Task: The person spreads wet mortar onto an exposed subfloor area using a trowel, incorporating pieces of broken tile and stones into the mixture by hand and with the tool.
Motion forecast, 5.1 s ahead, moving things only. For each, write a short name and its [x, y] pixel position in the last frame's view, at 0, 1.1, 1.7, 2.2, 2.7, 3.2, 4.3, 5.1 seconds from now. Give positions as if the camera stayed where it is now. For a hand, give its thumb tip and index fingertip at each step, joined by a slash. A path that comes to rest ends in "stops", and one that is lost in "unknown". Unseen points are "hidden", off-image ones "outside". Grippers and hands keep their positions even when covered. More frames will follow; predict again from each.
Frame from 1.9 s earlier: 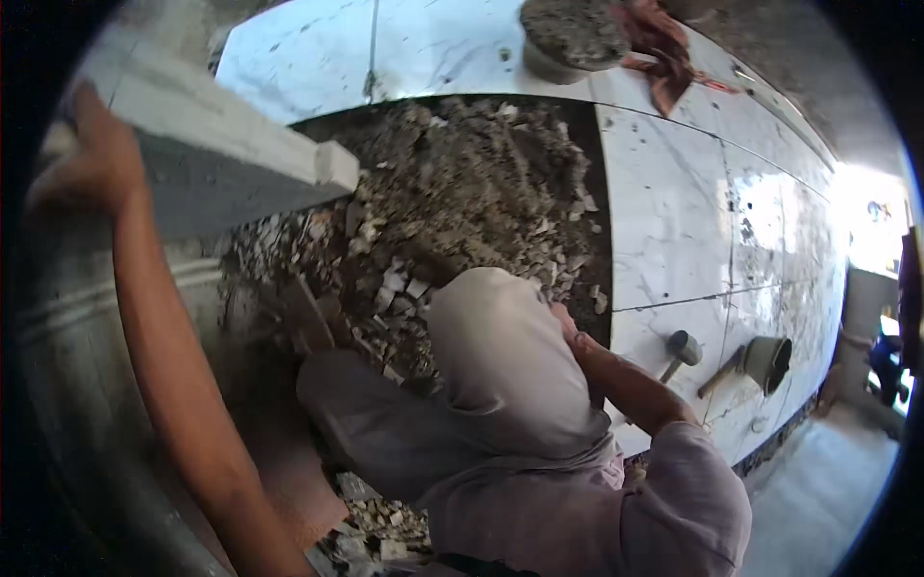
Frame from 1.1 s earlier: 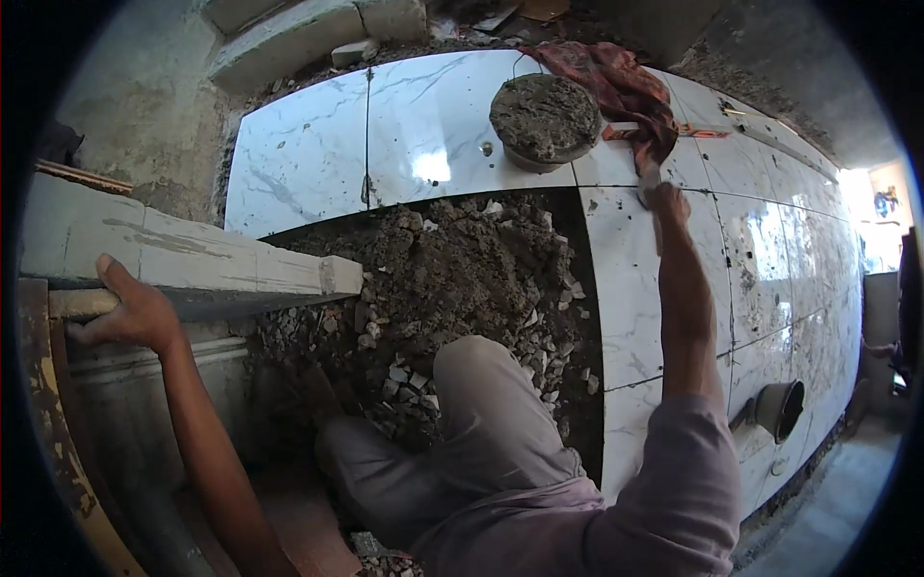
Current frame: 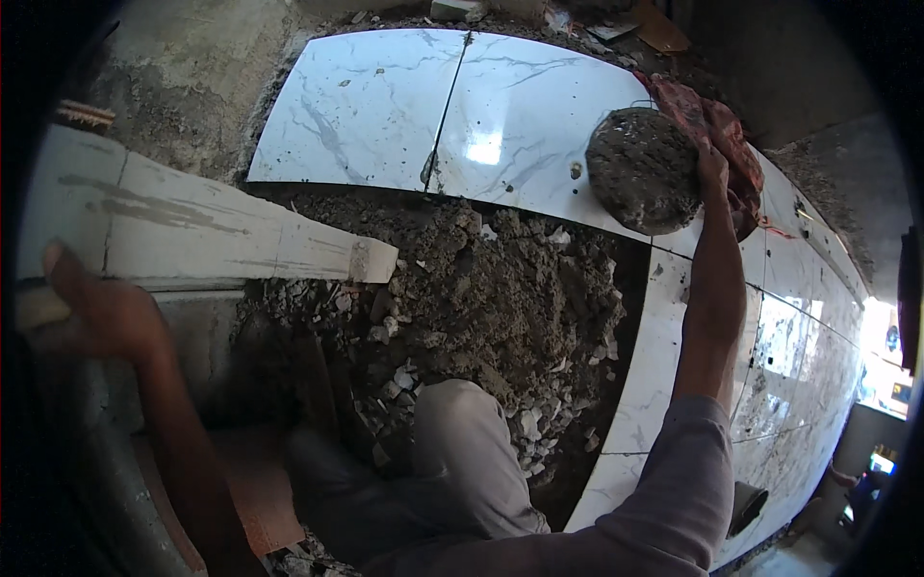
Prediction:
mortar-stained plastic bucket: [644, 170] [570, 290] [626, 269] [639, 278] [862, 217] [486, 249] [752, 394] [760, 394]
left hand: [73, 243]/[44, 275] [88, 195]/[41, 267] unknown
right hand: [699, 136]/[699, 142] [555, 374]/[555, 368] [613, 327]/[620, 303] [645, 297]/[653, 280] unknown

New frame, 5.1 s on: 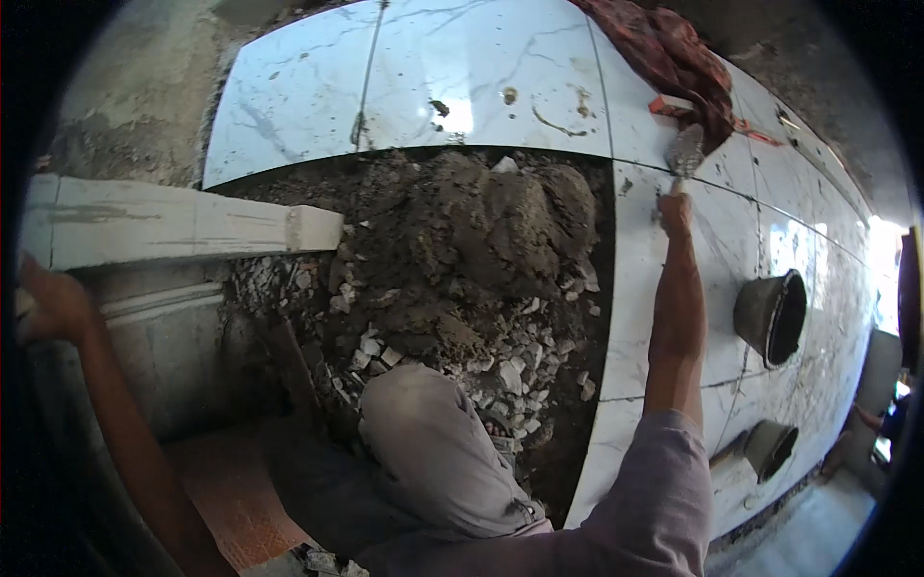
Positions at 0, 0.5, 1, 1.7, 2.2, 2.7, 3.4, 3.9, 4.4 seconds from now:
steel trowel with wooden handle: [684, 157] [622, 272] [600, 252] [595, 279] [610, 279] [607, 224] [532, 226] [546, 206] [589, 199]
right hand: [662, 202]/[669, 198] [608, 340]/[612, 328] [578, 289]/[581, 293] [583, 316]/[590, 321] [609, 324]/[618, 308] [625, 259]/[627, 245] [592, 242]/[597, 220] [591, 235]/[601, 223] [623, 223]/[635, 225]

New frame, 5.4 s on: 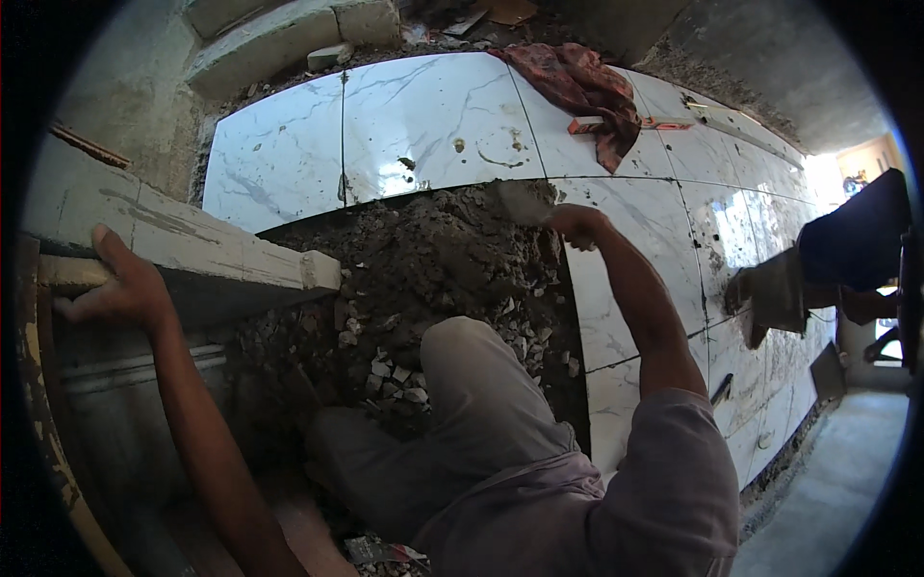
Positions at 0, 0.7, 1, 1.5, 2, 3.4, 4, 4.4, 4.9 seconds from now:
steel trowel with wooden handle: [527, 205] [568, 282] [552, 213] [512, 201] [477, 234] [466, 213] [398, 235] [427, 235] [477, 263]
right hand: [542, 235]/[551, 234] [599, 302]/[607, 306] [579, 237]/[587, 249] [537, 220]/[539, 237] [524, 249]/[527, 237] [495, 226]/[498, 224] [393, 250]/[396, 263] [463, 283]/[458, 267] [483, 294]/[482, 305]

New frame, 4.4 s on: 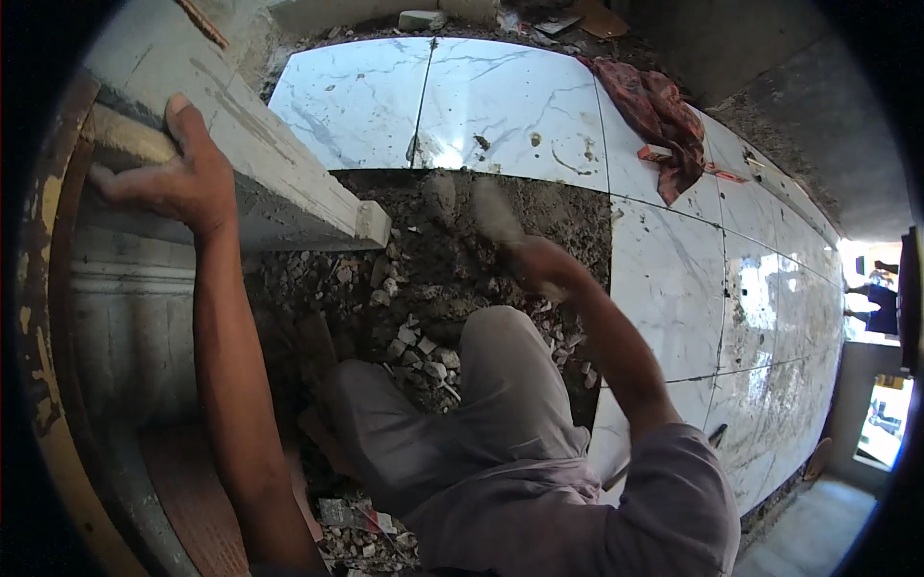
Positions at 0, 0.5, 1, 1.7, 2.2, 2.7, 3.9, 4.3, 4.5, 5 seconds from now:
steel trowel with wooden handle: [497, 216] [538, 256] [472, 210] [464, 193] [436, 194] [445, 229] [452, 227] [544, 243] [570, 258] [583, 268]
left hand: [198, 95]/[102, 156] [209, 90]/[107, 141] [217, 84]/[113, 129] [225, 80]/[113, 133] [216, 86]/[107, 140] [201, 92]/[100, 147] [210, 85]/[106, 149] [212, 84]/[115, 140] [205, 88]/[109, 145] [200, 90]/[108, 157]
right hand: [519, 272]/[517, 255] [536, 288]/[532, 298] [459, 235]/[464, 241] [487, 223]/[492, 219] [481, 209]/[469, 192] [487, 245]/[482, 232] [495, 256]/[499, 235] [558, 290]/[565, 274] [581, 295]/[586, 283] [608, 316]/[608, 291]

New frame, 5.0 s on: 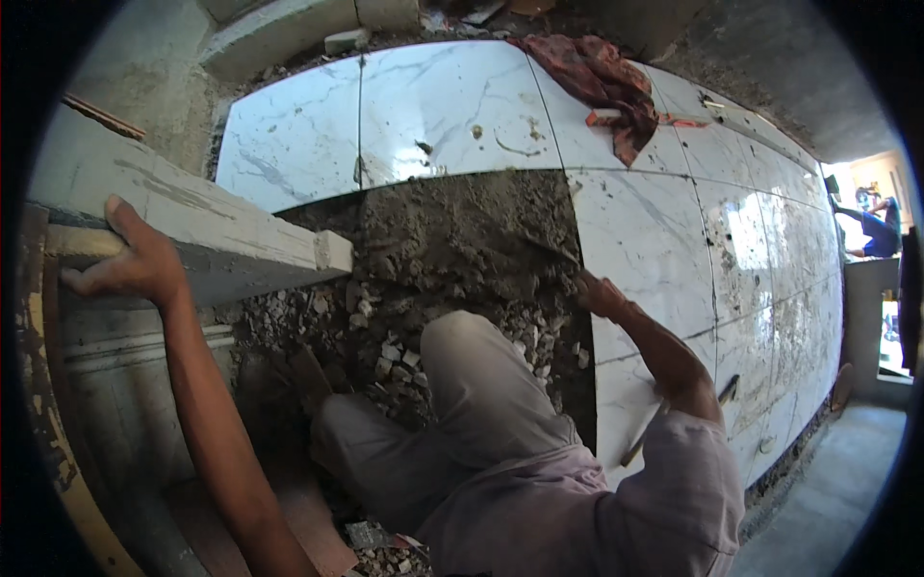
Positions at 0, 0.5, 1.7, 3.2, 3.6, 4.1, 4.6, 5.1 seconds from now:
steel trowel with wooden handle: [549, 248] [513, 207] [476, 231] [475, 251] [434, 301] [439, 286] [425, 221] [436, 320]
left hand: [132, 182]/[74, 258] [129, 186]/[75, 258] [132, 175]/[74, 251] [139, 176]/[73, 248] [143, 172]/[66, 242] [143, 169]/[68, 237] [135, 179]/[65, 249] [126, 174]/[61, 245]
right hand: [584, 290]/[578, 265] [555, 242]/[550, 220] [529, 253]/[518, 233] [527, 264]/[517, 252] [493, 290]/[480, 275] [492, 302]/[485, 285] [462, 226]/[471, 217] [491, 308]/[484, 292]

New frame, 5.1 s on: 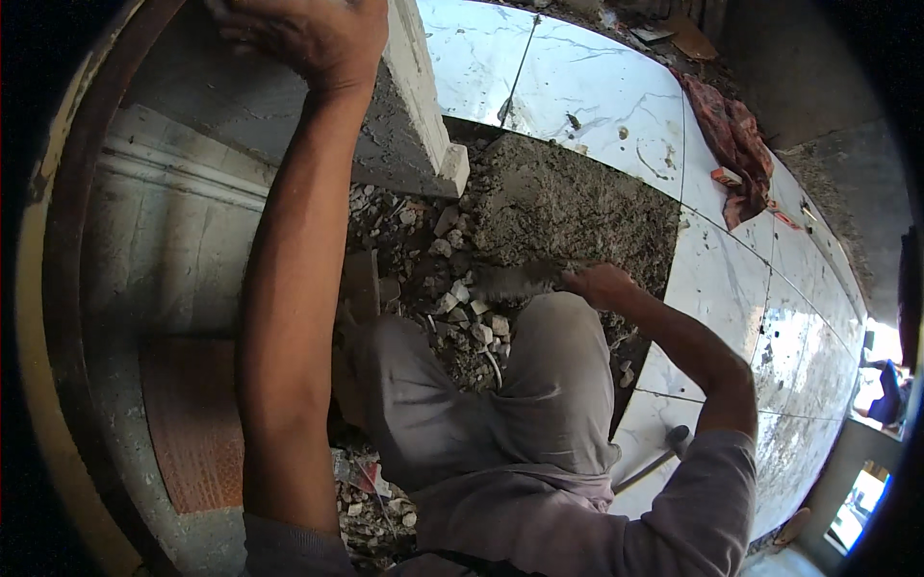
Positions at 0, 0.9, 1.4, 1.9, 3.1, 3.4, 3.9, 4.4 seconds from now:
steel trowel with wooden handle: [517, 281] [599, 269] [596, 315] [671, 487] outside hidden hidden hidden
left hand: outside outside [355, 61]/[239, 71] [817, 516]/[764, 482] outside outside outside outside
right hand: [576, 292]/[574, 275] [618, 309]/[625, 295] [591, 359]/[601, 363] [649, 520]/[651, 523] outside outside outside outside

